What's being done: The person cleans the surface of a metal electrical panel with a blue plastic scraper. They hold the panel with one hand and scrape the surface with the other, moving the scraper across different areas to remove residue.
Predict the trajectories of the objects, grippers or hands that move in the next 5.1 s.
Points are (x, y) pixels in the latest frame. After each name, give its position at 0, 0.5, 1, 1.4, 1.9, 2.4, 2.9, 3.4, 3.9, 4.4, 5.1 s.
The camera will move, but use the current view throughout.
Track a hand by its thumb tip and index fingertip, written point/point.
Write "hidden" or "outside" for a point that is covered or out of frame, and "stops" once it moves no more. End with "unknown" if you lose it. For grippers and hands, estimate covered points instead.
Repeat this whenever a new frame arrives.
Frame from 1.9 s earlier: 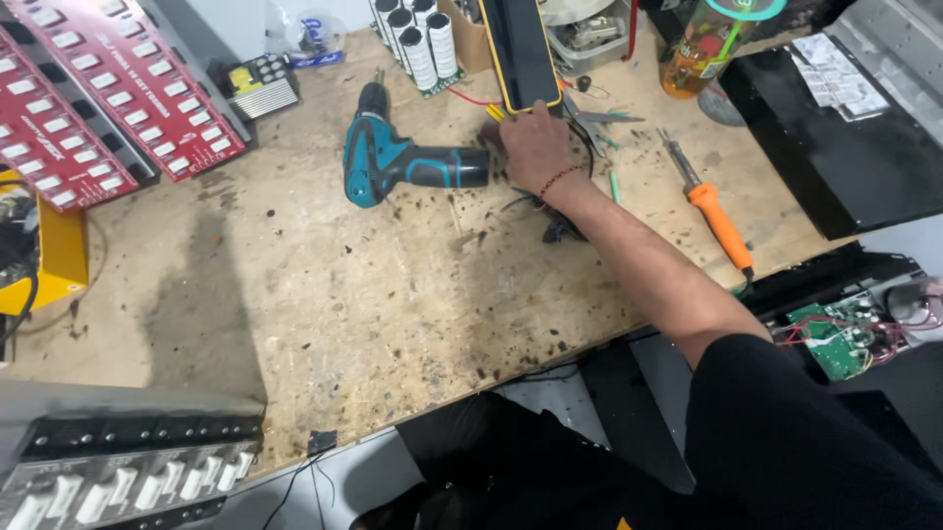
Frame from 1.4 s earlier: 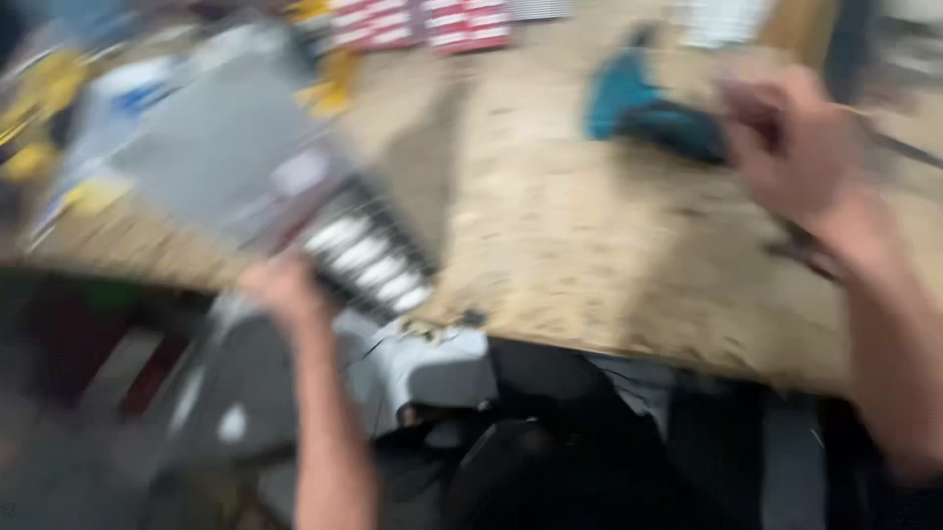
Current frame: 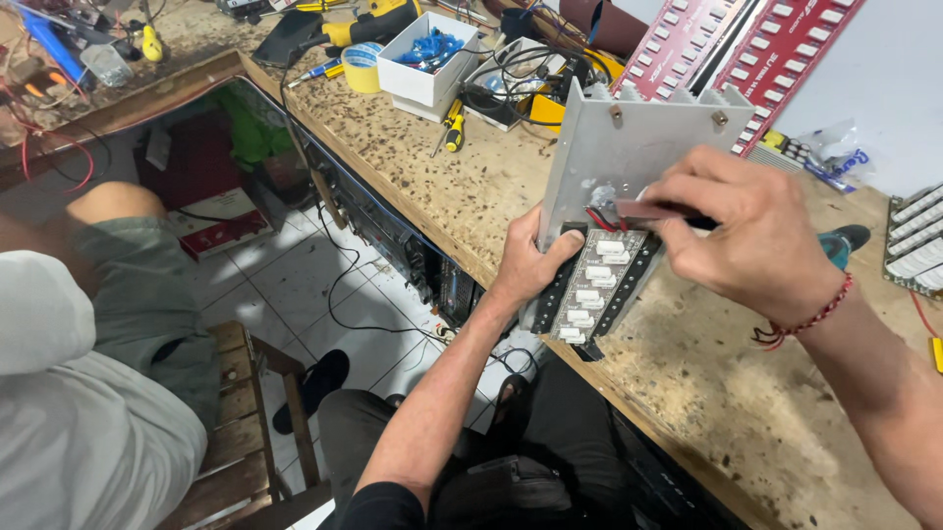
blue plastic scraper with bristle end: (670, 213) (652, 244) (663, 257) (700, 249) (668, 267) (620, 313) (763, 285) (617, 218) (613, 212) (834, 162) (752, 276)
left hand: (578, 233)/(574, 231) (547, 199)/(559, 218) (631, 219)/(587, 199) (644, 251)/(592, 178) (639, 263)/(584, 188) (629, 248)/(593, 193) (637, 252)/(573, 187) (618, 247)/(563, 188) (620, 250)/(565, 191) (627, 246)/(565, 186) (617, 248)/(562, 184)
right hand: (659, 209)/(643, 201) (649, 237)/(637, 260) (643, 236)/(637, 253) (674, 225)/(669, 236) (673, 268)/(663, 254) (628, 307)/(618, 304) (773, 252)/(781, 259) (603, 191)/(645, 232) (618, 182)/(664, 233) (843, 144)/(879, 178) (732, 265)/(739, 280)

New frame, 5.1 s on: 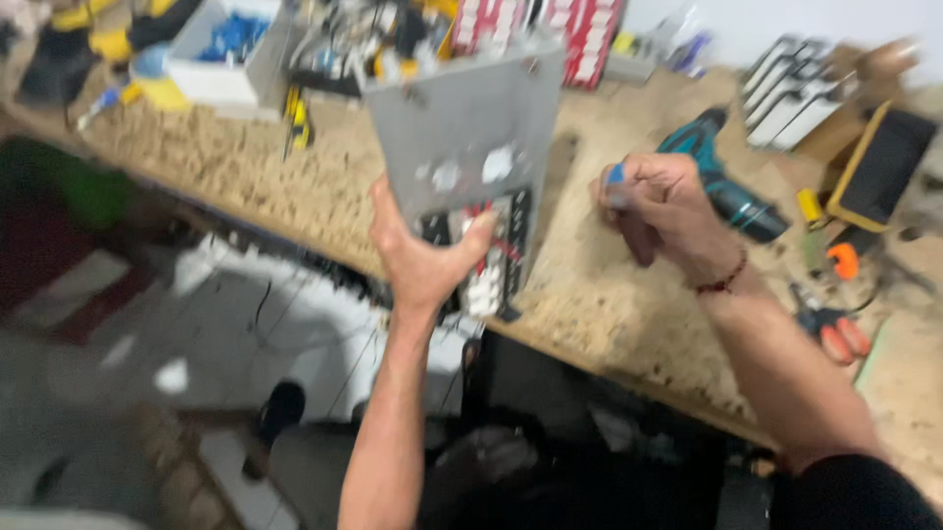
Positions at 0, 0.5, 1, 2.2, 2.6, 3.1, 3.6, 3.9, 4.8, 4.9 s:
blue plastic scraper with bristle end: (626, 203) (597, 301) (622, 194) (450, 187) (519, 89) (450, 170) (441, 170) (539, 78) (418, 193) (412, 166)
left hand: (488, 217)/(406, 165) (485, 223)/(369, 188) (491, 221)/(407, 172) (471, 208)/(408, 187) (491, 221)/(409, 172) (481, 211)/(410, 179) (484, 209)/(406, 178) (482, 205)/(404, 175) (462, 208)/(410, 189) (483, 208)/(407, 179)
right hand: (604, 198)/(616, 210) (584, 288)/(600, 287) (580, 185)/(611, 188) (485, 167)/(496, 198) (521, 69)/(542, 101) (485, 146)/(499, 188) (484, 169)/(477, 188) (537, 62)/(562, 105) (460, 163)/(464, 195) (408, 136)/(449, 171)

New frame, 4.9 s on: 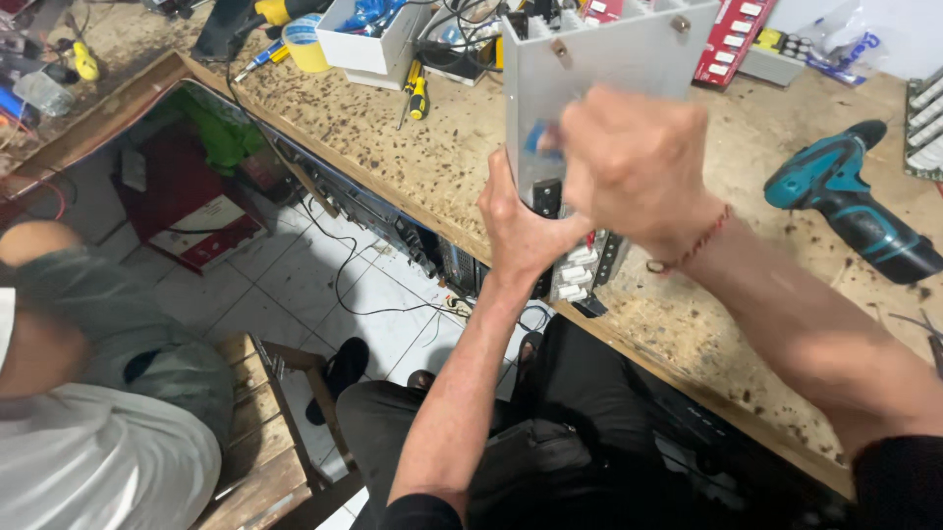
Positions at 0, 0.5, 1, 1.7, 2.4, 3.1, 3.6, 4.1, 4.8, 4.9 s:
blue plastic scraper with bristle end: (545, 141) (510, 154) (570, 114) (537, 114) (512, 148) (552, 140) (567, 106) (569, 140) (580, 124) (582, 122)
right hand: (549, 111)/(579, 151) (508, 120)/(568, 171) (553, 86)/(607, 133) (587, 103)/(604, 135) (576, 147)/(571, 184) (563, 117)/(563, 139) (618, 89)/(575, 114) (604, 116)/(600, 133) (596, 155)/(604, 181) (635, 88)/(635, 118)

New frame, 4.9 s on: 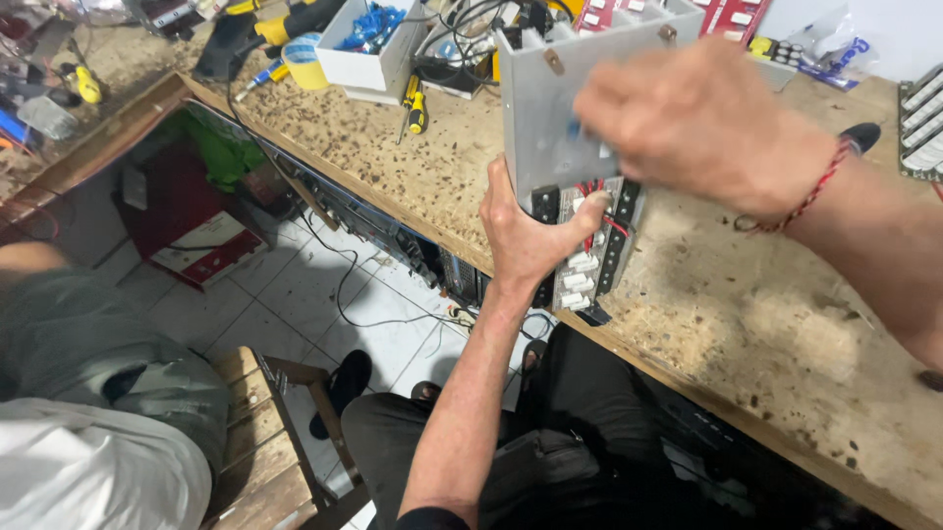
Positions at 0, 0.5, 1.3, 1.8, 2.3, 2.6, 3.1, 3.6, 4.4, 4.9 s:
blue plastic scraper with bristle end: (579, 130) (615, 149) (609, 150) (605, 150) (596, 158) (612, 120) (623, 95) (655, 79) (665, 129) (671, 158)
right hand: (630, 95)/(631, 125) (660, 131)/(669, 152) (656, 136)/(646, 166) (645, 146)/(617, 169) (645, 151)/(632, 172) (664, 101)/(628, 132) (616, 96)/(676, 113) (650, 77)/(704, 103) (686, 135)/(680, 171) (662, 123)/(703, 160)

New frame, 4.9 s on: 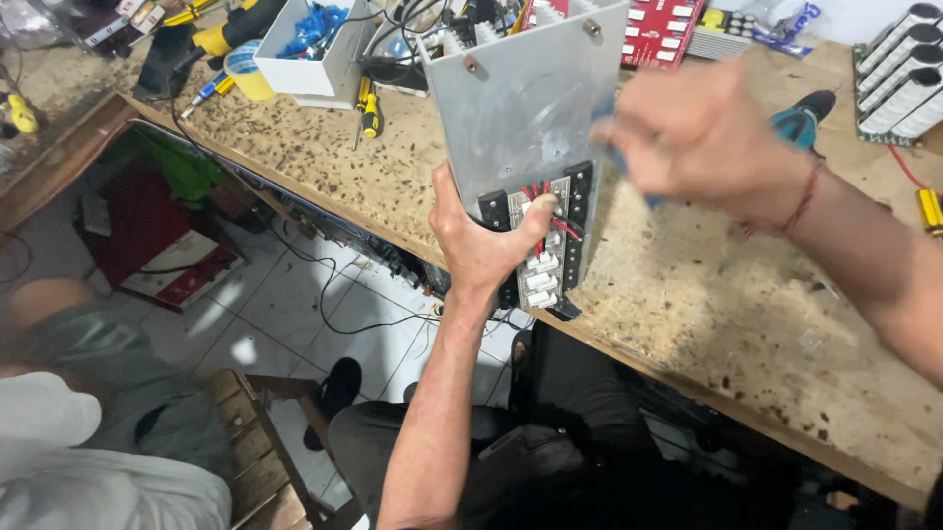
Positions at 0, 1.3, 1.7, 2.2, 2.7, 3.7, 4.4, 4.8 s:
aluminium heatsink panel with circuit board: (532, 168) (534, 170) (534, 172) (532, 167) (532, 167) (528, 155) (495, 132) (498, 142)
blue plastic scraper with bristle end: (619, 155) (602, 88) (546, 160) (557, 134) (593, 135) (607, 264) (694, 248) (673, 283)
left hand: (549, 197)/(472, 159) (549, 199)/(472, 158) (550, 201)/(477, 160) (548, 197)/(472, 162) (545, 197)/(474, 159) (540, 189)/(472, 153) (497, 142)/(463, 142) (491, 129)/(466, 138)
right hand: (607, 119)/(650, 155) (611, 77)/(660, 119) (575, 149)/(580, 172) (587, 105)/(566, 142) (600, 119)/(639, 150) (585, 234)/(619, 251) (678, 244)/(695, 236) (686, 288)/(690, 281)

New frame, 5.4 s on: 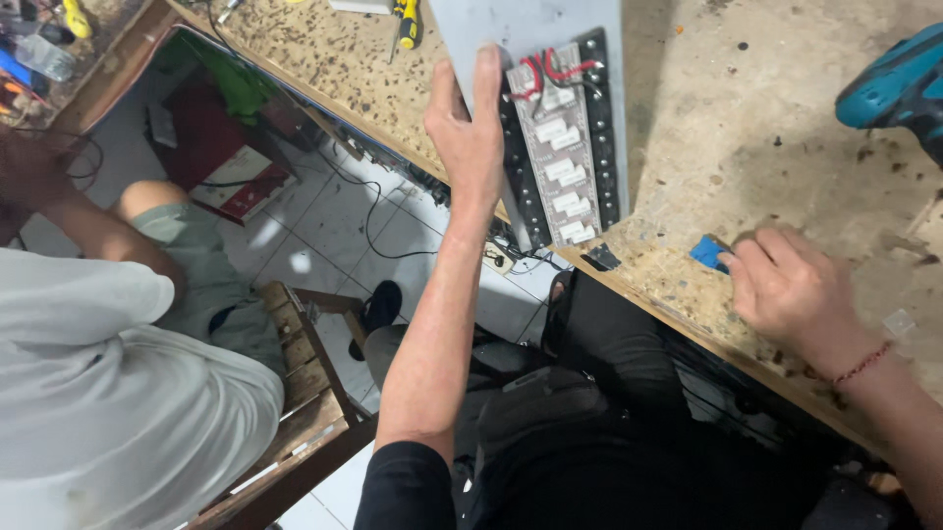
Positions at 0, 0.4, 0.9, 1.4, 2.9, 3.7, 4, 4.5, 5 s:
aluminium heatsink panel with circuit board: (542, 59) (558, 70) (597, 102) (598, 53) (556, 77) (525, 98) (529, 118) (499, 110) (502, 151)
blue plastic scraper with bristle end: (718, 256) (718, 258) (723, 257) (746, 253) (640, 226) (784, 290) (765, 282) (773, 286) (676, 301)
left hand: (489, 62)/(487, 62) (496, 112)/(515, 48) (538, 160)/(569, 70) (604, 96)/(595, 74) (539, 84)/(565, 120) (535, 131)/(519, 100) (523, 154)/(510, 105) (465, 130)/(478, 152) (461, 165)/(475, 158)
right hand: (734, 250)/(753, 276) (735, 252)/(745, 271) (736, 247)/(751, 273) (750, 243)/(767, 269) (635, 206)/(629, 206) (770, 273)/(774, 261) (754, 269)/(761, 257) (767, 274)/(770, 265) (678, 293)/(654, 286)

